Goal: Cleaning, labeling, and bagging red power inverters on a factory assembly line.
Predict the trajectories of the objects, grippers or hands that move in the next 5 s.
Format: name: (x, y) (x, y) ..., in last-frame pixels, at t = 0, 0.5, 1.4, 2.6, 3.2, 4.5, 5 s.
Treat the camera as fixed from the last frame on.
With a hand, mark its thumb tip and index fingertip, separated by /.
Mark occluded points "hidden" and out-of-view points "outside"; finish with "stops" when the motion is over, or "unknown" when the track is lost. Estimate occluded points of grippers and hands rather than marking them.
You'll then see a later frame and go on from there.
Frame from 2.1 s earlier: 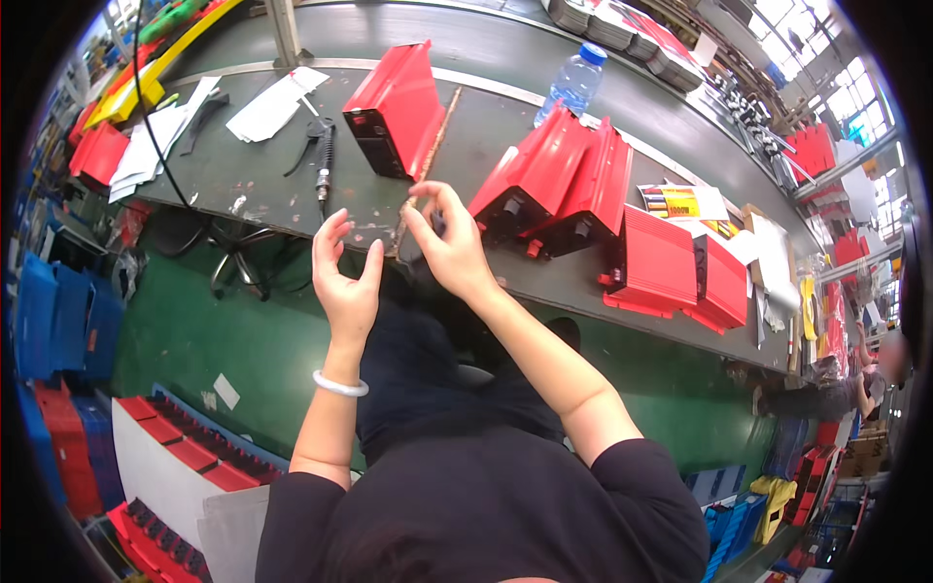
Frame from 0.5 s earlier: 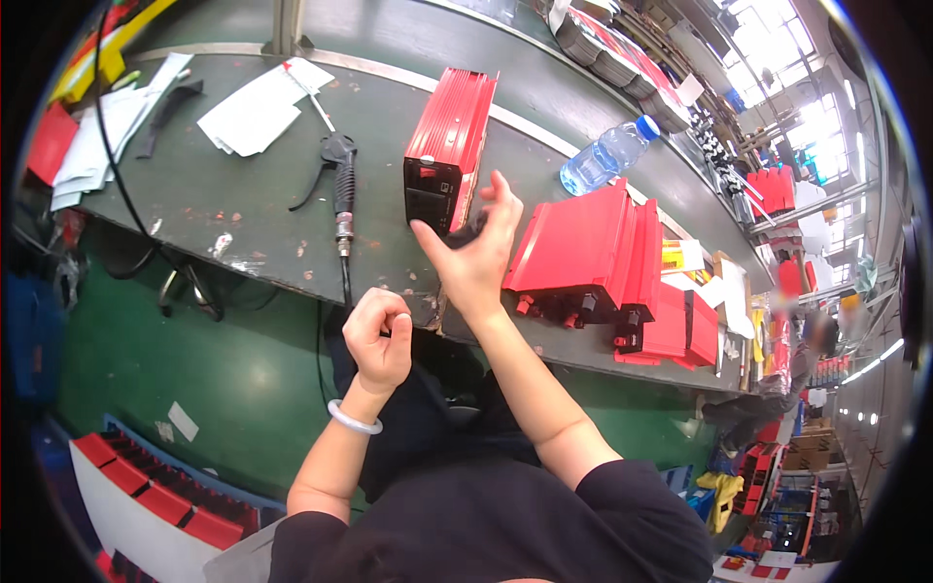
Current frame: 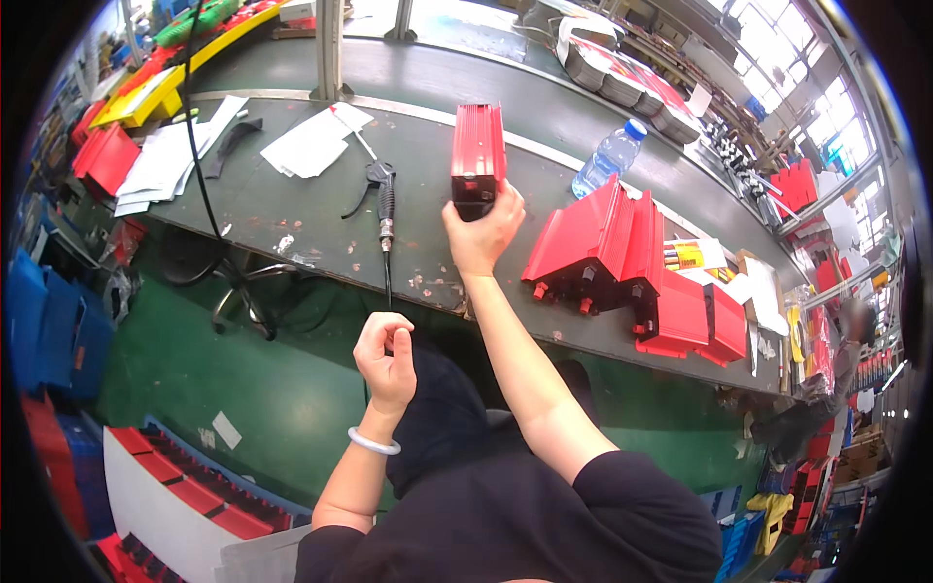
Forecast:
red power inverter: (478, 157) (478, 180) (306, 318) (293, 307) hidden (332, 309) (343, 311)
dark grey wiping cloth: (511, 234) (547, 236) (444, 291) (423, 400) (412, 243) (402, 235) (456, 242)
left hand: (402, 324)/(407, 332) (383, 282)/(320, 227) (246, 360)/(279, 321) (237, 356)/(273, 321) unknown
right hand: (457, 201)/(502, 176) (511, 237)/(531, 192) (445, 277)/(444, 273) (437, 363)/(410, 362) (408, 209)/(398, 195) (425, 282)/(408, 267) (474, 214)/(466, 207)

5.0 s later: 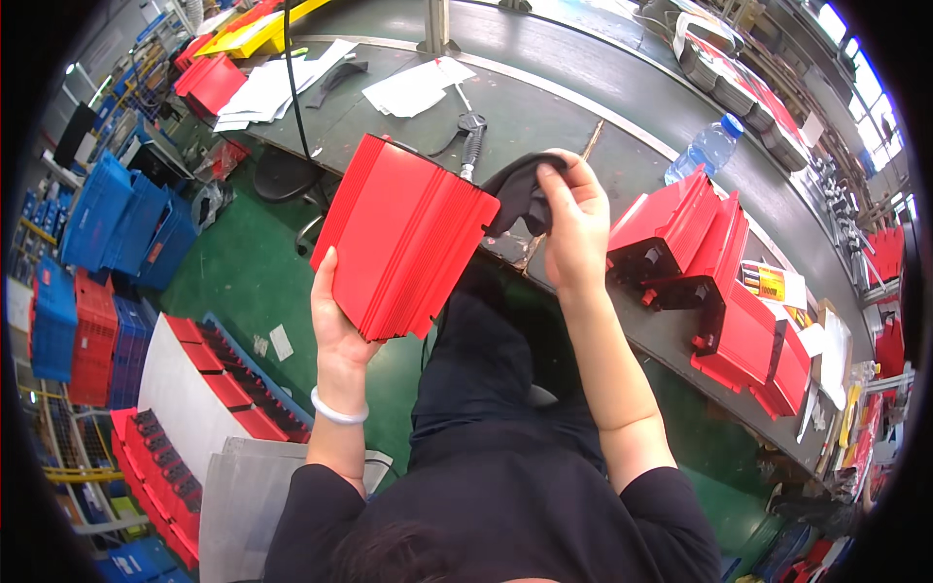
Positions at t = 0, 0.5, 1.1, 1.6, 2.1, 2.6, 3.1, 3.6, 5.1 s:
red power inverter: (402, 236) (409, 216) (414, 221) (402, 272) (397, 276) (407, 287) (435, 295) (439, 306) (460, 339)
dark grey wiping cloth: (522, 189) (502, 176) (450, 374) (547, 297) (522, 279) (499, 286) (562, 291) (505, 281) (500, 324)
left hand: (328, 249)/(375, 231) (345, 234)/(391, 215) (361, 248)/(370, 230) (334, 304)/(353, 256) (332, 307)/(349, 255) (354, 322)/(358, 264) (394, 339)/(374, 264) (416, 351)/(400, 277) (437, 376)/(434, 313)
right hand: (543, 165)/(537, 157) (484, 220)/(486, 197) (470, 327)/(457, 325) (568, 239)/(556, 230) (554, 239)/(535, 234) (494, 291)/(498, 300) (596, 227)/(584, 234) (514, 303)/(504, 289) (505, 331)/(499, 314)

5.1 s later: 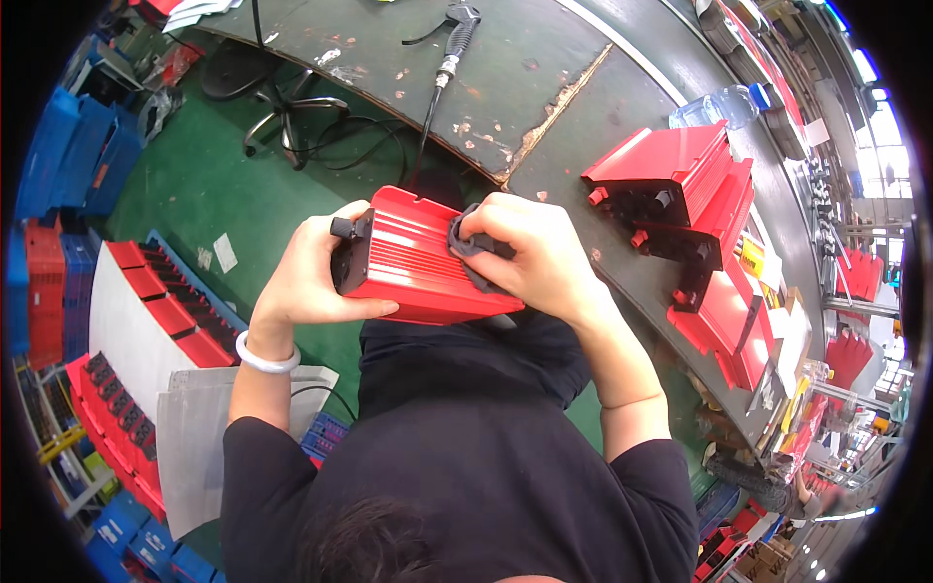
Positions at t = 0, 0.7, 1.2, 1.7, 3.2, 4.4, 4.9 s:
red power inverter: (426, 259) (442, 285) (435, 282) (438, 286) (365, 217) (341, 237) (350, 252)
dark grey wiping cloth: (475, 245) (424, 232) (431, 180) (421, 194) (473, 215) (496, 217) (463, 229)
left hand: (396, 304)/(396, 227) (412, 310)/(414, 240) (415, 309)/(418, 228) (409, 311)/(417, 224) (340, 280)/(306, 190) (323, 289)/(282, 221) (325, 286)/(293, 228)
right hand: (480, 254)/(476, 234) (432, 232)/(433, 214) (447, 234)/(432, 202) (474, 241)/(445, 220) (469, 235)/(477, 213) (482, 206)/(494, 199) (441, 233)/(443, 219)

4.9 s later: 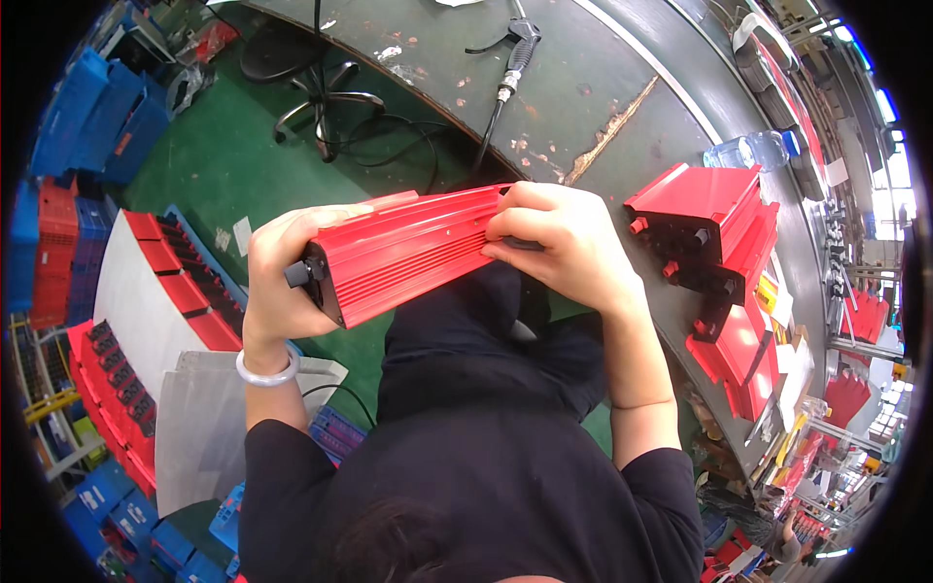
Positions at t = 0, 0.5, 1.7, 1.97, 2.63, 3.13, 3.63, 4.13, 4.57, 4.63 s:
red power inverter: (408, 254) (410, 250) (457, 261) (462, 266) (449, 269) (429, 266) (383, 220) (371, 182) (377, 174) (377, 171)
dark grey wiping cloth: (522, 245) (513, 241) hidden hidden hidden (493, 339) (494, 287) (564, 206) (493, 178) (487, 172)
left hand: (376, 285)/(353, 222) (372, 282)/(357, 219) (373, 220)/(426, 245) (380, 224)/(429, 248) (374, 232)/(420, 262) (362, 211)/(386, 256) (304, 234)/(337, 218) (277, 214)/(320, 188) (288, 202)/(332, 174) (287, 199)/(332, 172)
right hand: (498, 246)/(504, 233) (498, 246)/(511, 232) (505, 243)/(465, 250) (506, 247)/(464, 253) (509, 241)/(470, 248) (499, 241)/(468, 254) (490, 276)/(493, 229) (544, 205)/(568, 180) (503, 205)/(487, 174) (484, 222)/(464, 193)

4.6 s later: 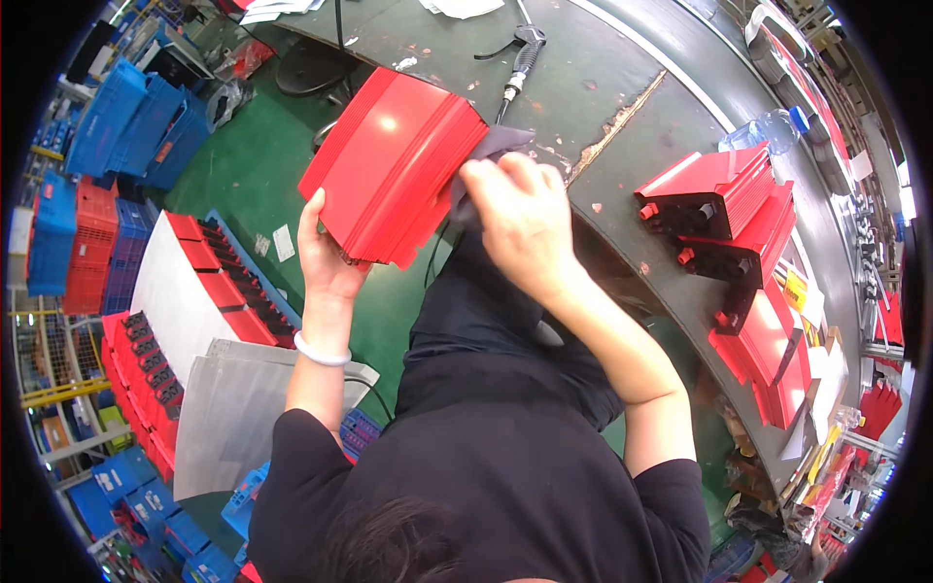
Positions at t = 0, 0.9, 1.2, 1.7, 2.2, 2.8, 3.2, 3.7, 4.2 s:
red power inverter: (394, 168) (354, 162) (346, 165) (311, 176) (270, 226) (274, 242) (285, 238) (277, 246) (317, 261)
dark grey wiping cloth: (488, 160) hidden hidden (517, 199) (519, 251) hidden hidden hidden hidden
black air blow gun: (526, 50) (530, 54) (533, 54) (563, 104) (402, 253) (384, 275) (406, 253) (414, 276) (430, 247)
left hand: (312, 191)/(354, 170) (296, 197)/(335, 177) (289, 201)/(325, 179) (270, 217)/(296, 200) (233, 261)/(256, 242) (234, 272)/(256, 252) (242, 265)/(264, 249) (253, 272)/(260, 260) (310, 303)/(284, 272)
right hand: (489, 209)/(467, 180) (508, 65)/(565, 65) (520, 58)/(569, 49) (548, 131)/(511, 110) (410, 274)/(435, 268) (402, 295)/(427, 285) (414, 285)/(438, 275) (431, 301)/(452, 287) (441, 281)/(461, 286)

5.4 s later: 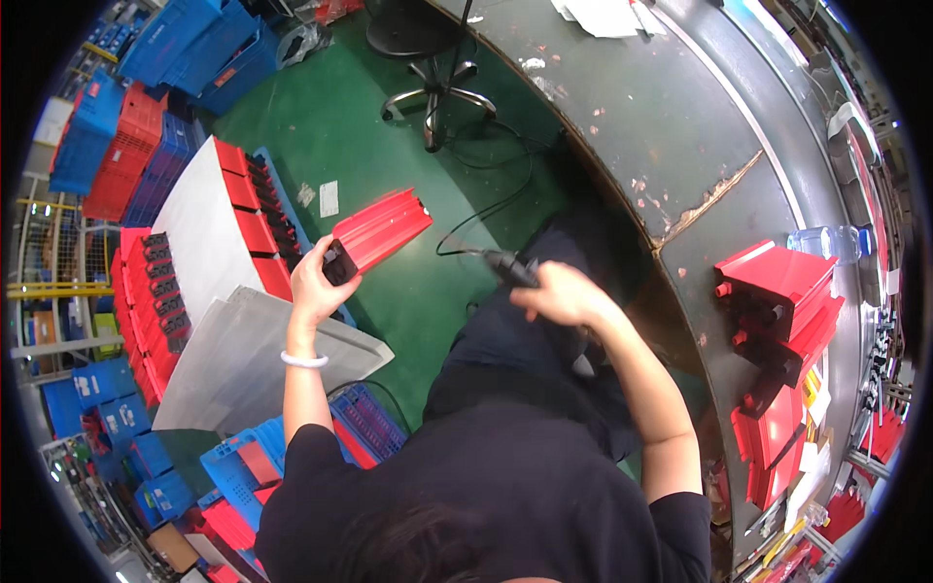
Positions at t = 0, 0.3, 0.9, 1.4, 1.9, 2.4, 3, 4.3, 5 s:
red power inverter: (376, 235) (371, 228) (398, 193) (647, 128) (769, 206) (787, 224) stops
dark grey wiping cloth: hidden hidden (641, 131) (693, 333) (680, 409) (685, 371) (674, 241) hidden hidden
black air blow gun: (513, 271) (488, 294) (664, 84) (673, 88) (673, 88) (673, 88) (673, 88) (673, 88) hidden
left hand: (357, 277)/(335, 238) (354, 267)/(331, 231) (330, 223)/(348, 198) (576, 159)/(564, 112) (737, 240)/(731, 191) (716, 265)/(741, 198) (677, 218)/(690, 210) (694, 403)/(694, 396) (701, 369)/(699, 371)
right hand: (516, 299)/(535, 308) (497, 309)/(507, 319) (673, 75)/(669, 89) (694, 299)/(683, 290) (680, 389)/(674, 382) (676, 359)/(678, 339) (636, 333)/(631, 309) (555, 409)/(557, 399) unknown

